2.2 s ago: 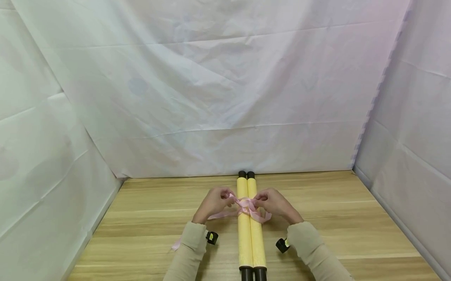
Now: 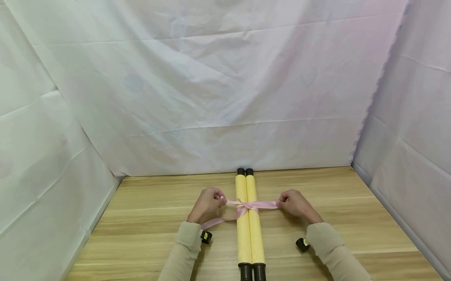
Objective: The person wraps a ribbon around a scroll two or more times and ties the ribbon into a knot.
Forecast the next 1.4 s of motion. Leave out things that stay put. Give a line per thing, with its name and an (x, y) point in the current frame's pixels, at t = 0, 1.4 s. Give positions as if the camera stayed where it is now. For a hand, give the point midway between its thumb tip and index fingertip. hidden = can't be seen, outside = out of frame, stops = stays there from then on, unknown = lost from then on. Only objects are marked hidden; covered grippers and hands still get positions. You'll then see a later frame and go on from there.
left hand: (224, 203) (230, 195)
right hand: (279, 206) (273, 196)

